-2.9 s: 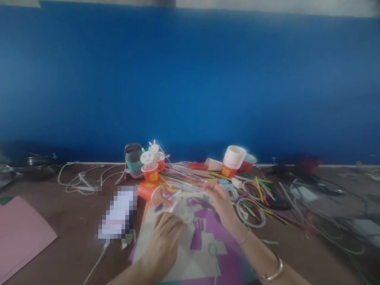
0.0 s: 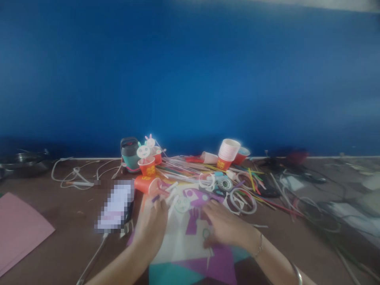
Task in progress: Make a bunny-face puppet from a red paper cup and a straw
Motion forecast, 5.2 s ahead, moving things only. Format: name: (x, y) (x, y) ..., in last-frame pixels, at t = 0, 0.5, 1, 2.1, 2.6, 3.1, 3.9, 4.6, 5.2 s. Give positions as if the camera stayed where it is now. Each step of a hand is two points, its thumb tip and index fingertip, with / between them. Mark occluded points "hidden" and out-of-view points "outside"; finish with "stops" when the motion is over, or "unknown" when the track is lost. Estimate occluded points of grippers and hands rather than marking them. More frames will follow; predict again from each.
white marker with teal end: hidden (199, 209) (202, 204) (227, 235) (226, 237) (225, 237) stops
left hand: (155, 214)/(163, 204) (175, 217)/(183, 214) (187, 231)/(191, 229) (185, 250)/(199, 248) (184, 250)/(199, 248) (185, 250)/(199, 248) (185, 250)/(199, 246) (186, 249)/(200, 241) (187, 250)/(200, 242)
right hand: (204, 249)/(204, 222) (196, 217)/(191, 201) (204, 198)/(200, 199) (207, 232)/(218, 240) (207, 237)/(217, 242) (207, 237)/(217, 242) (205, 234)/(216, 242) (205, 233)/(214, 240) (204, 231)/(213, 238)

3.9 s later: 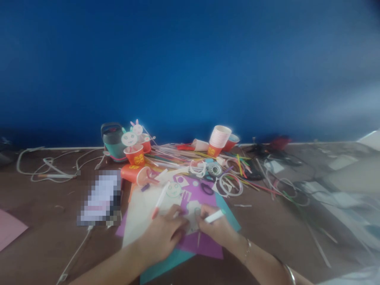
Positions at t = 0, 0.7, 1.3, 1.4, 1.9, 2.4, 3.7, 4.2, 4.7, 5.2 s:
white marker with teal end: (212, 217) (211, 217) (212, 216) (212, 216) (212, 216) (214, 217) (215, 218) (221, 212) (216, 215) (216, 214)
left hand: (175, 232)/(189, 227) (176, 232)/(190, 223) (177, 232)/(190, 224) (177, 231)/(189, 224) (178, 232)/(190, 224) (178, 232)/(189, 223) (176, 232)/(190, 224) (179, 233)/(188, 222) (178, 228)/(185, 217) (178, 227)/(186, 217)
right hand: (195, 217)/(205, 223) (194, 215)/(203, 221) (193, 214)/(202, 219) (193, 214)/(202, 219) (195, 212)/(203, 218) (197, 212)/(205, 218) (200, 220)/(208, 222) (205, 208)/(213, 215) (200, 210)/(209, 217) (200, 211)/(208, 217)

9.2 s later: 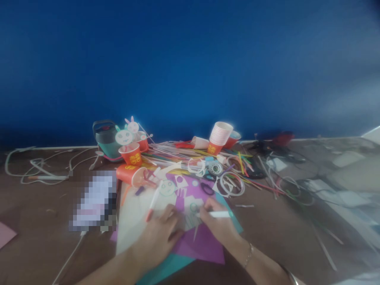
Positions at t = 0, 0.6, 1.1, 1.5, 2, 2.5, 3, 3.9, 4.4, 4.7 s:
right hand: (201, 208)/(209, 216) (202, 209)/(210, 216) (205, 213)/(211, 217) (204, 212)/(211, 217) (198, 217)/(207, 221) (200, 219)/(207, 222) (198, 217)/(206, 221) stops

